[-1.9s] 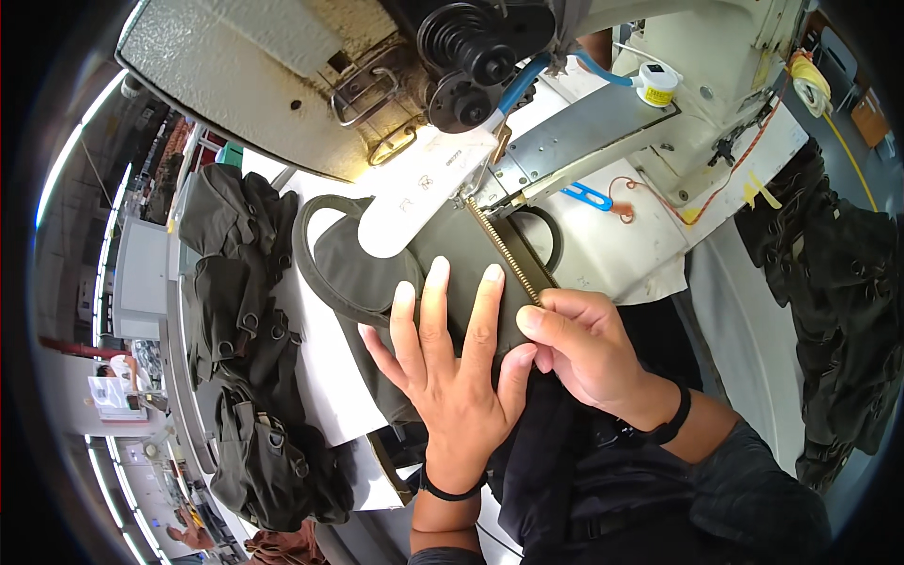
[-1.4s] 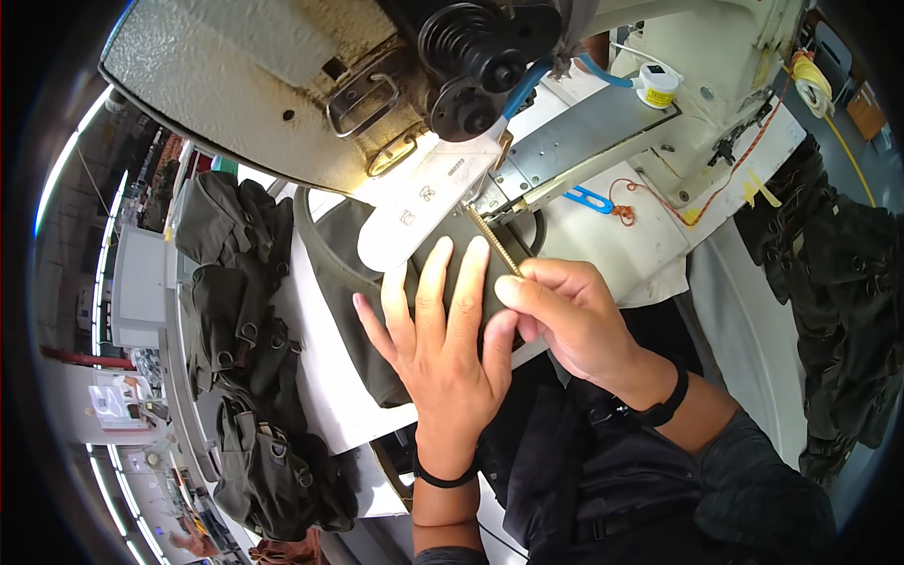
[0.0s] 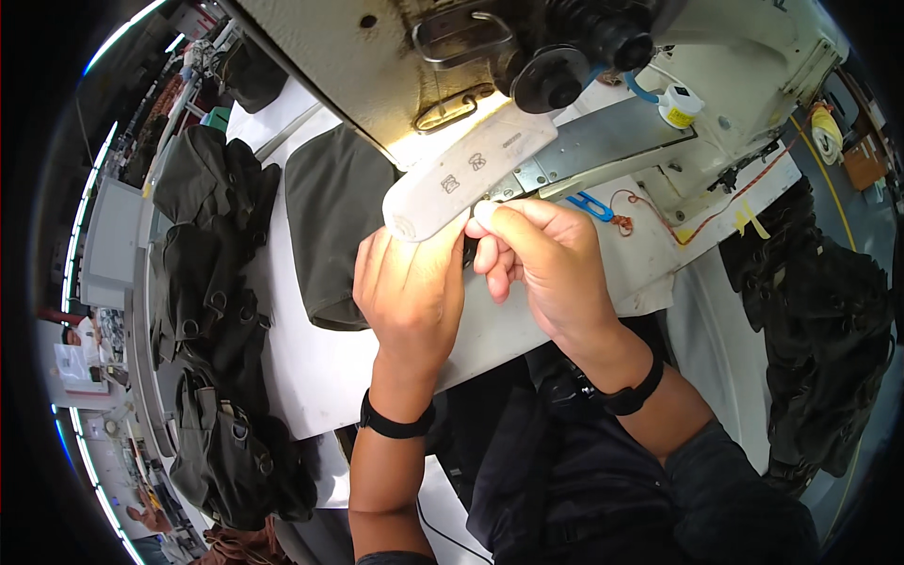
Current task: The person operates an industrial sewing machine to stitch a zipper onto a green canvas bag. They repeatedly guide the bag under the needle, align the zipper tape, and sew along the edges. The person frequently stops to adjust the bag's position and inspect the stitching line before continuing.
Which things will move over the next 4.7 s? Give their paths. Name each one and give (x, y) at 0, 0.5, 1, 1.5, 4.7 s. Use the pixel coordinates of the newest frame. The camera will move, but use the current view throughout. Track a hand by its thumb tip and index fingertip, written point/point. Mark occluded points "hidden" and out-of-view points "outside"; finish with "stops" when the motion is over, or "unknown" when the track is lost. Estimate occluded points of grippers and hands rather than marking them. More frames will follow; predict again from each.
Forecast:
olive green canvas bag with zipper: (346, 219) (341, 231) (335, 238) (345, 244) (461, 352)
left hand: (448, 230)/(454, 216) (445, 221)/(452, 207) (440, 213)/(446, 202) (451, 208)/(454, 198) (446, 206)/(448, 189)
right hand: (490, 208)/(469, 229) (493, 166)/(489, 199) (486, 173)/(489, 208) (488, 166)/(488, 194) unknown

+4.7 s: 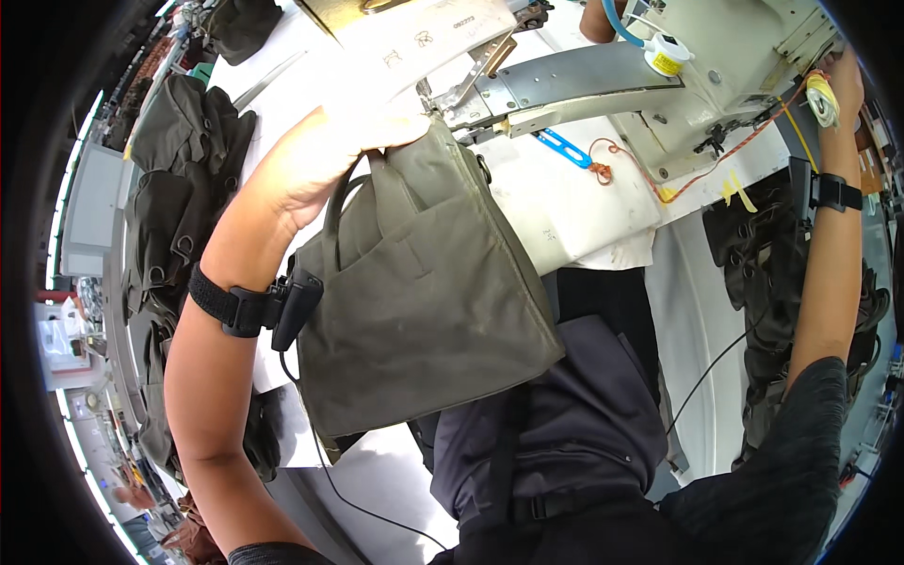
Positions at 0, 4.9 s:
left hand: (412, 133)/(418, 119) (373, 139)/(385, 136)

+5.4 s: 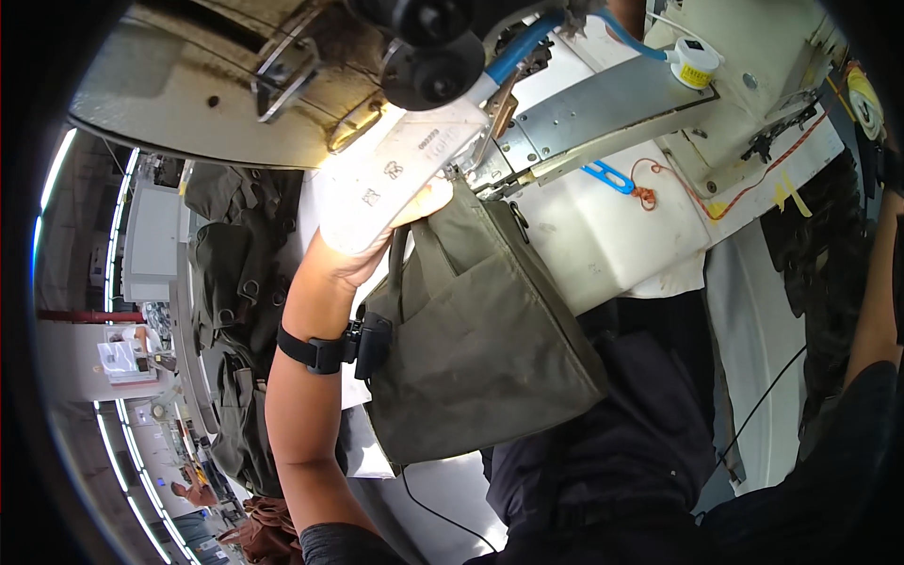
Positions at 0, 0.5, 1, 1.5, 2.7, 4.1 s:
olive green canvas bag with zipper: (480, 332) (477, 325) (462, 336) (475, 336) (490, 318) (496, 319)
left hand: (427, 189)/(437, 172) (436, 191)/(439, 166) (423, 187)/(420, 195) (457, 219)/(452, 202) (452, 194)/(442, 168) (453, 204)/(451, 148)

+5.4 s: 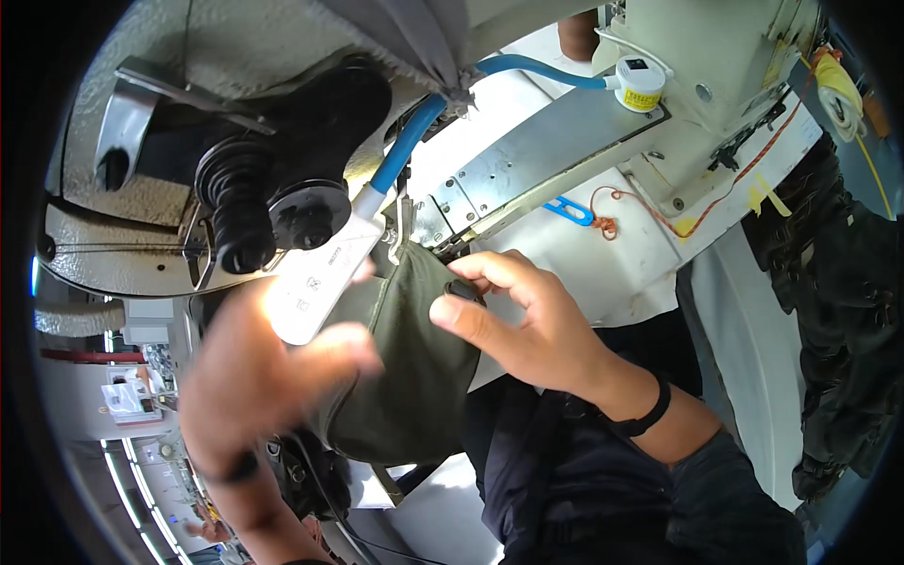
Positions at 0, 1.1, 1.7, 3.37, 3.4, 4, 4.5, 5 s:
olive green canvas bag with zipper: (410, 346) (307, 320) (305, 323) (336, 319) (334, 319) (314, 305) (336, 296) (322, 307)
left hand: (378, 359)/(356, 274) (411, 317)/(401, 263) (435, 317)/(395, 268) (405, 286)/(395, 277) (404, 283)/(395, 274) (380, 244)/(380, 241) (427, 336)/(409, 293) (414, 330)/(406, 279)
right hand: (442, 307)/(454, 288) (430, 260)/(448, 300) (438, 263)/(453, 298) (446, 308)/(443, 303) (445, 303)/(442, 299) (414, 252)/(458, 268) (440, 311)/(441, 315) (432, 292)/(423, 306)

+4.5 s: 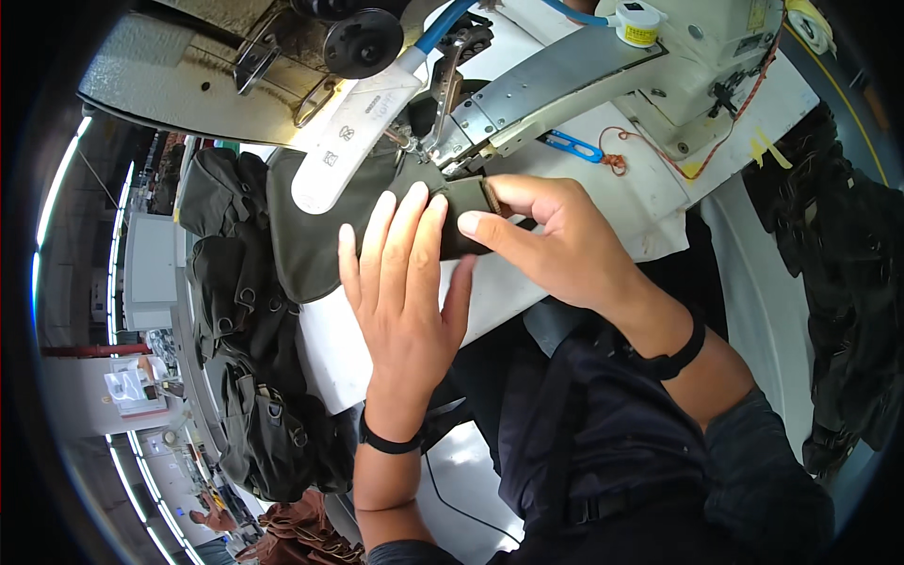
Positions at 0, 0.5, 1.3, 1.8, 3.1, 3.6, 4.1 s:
olive green canvas bag with zipper: (364, 205) (349, 215) (319, 198) (329, 193) (360, 207) (429, 170) (427, 171)
left hand: (452, 254)/(439, 201) (438, 249)/(437, 185) (432, 224)/(438, 178) (433, 223)/(435, 182) (502, 241)/(422, 166) (435, 204)/(416, 160) (421, 198)/(414, 164)
right hand: (469, 218)/(468, 229) (463, 194)/(453, 212) (469, 130)/(453, 132) (461, 144)/(471, 132) (462, 135)/(473, 133) (447, 107)/(489, 83) (429, 103)/(448, 89)

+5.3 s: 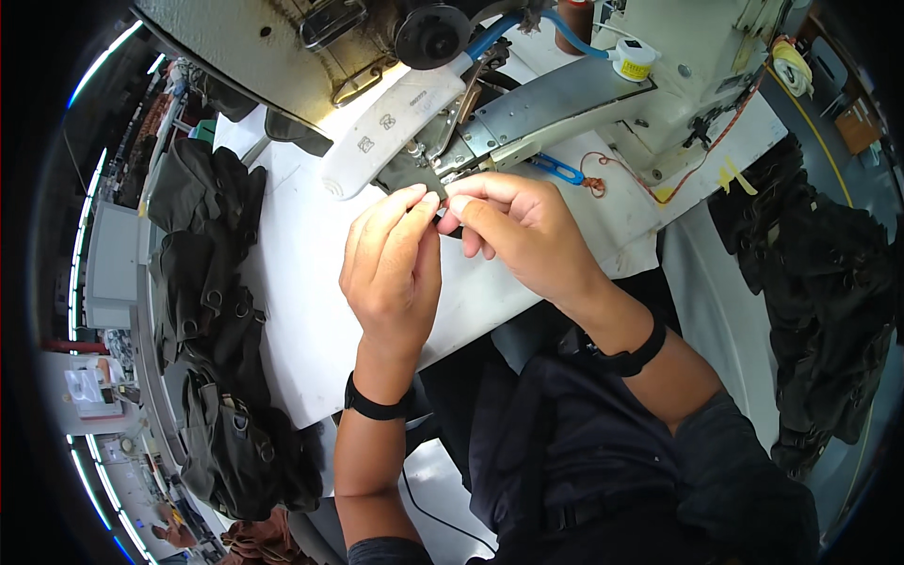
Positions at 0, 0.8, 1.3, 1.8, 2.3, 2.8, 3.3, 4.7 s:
olive green canvas bag with zipper: (410, 167) (411, 148) (405, 148) (409, 151) (409, 156) (412, 166) (413, 165) (421, 164)
left hand: (426, 218)/(433, 197) (412, 210)/(413, 186) (392, 196)/(387, 186) (418, 219)/(427, 195) (429, 229)/(433, 194) (423, 224)/(425, 196) (412, 214)/(415, 198) (407, 207)/(415, 188)
right hand: (456, 205)/(440, 206) (436, 211)/(427, 219) (433, 210)/(443, 226) (437, 206)/(452, 232) (452, 212)/(450, 244) (447, 194)/(438, 224) (437, 194)/(434, 227) (447, 196)/(425, 199)

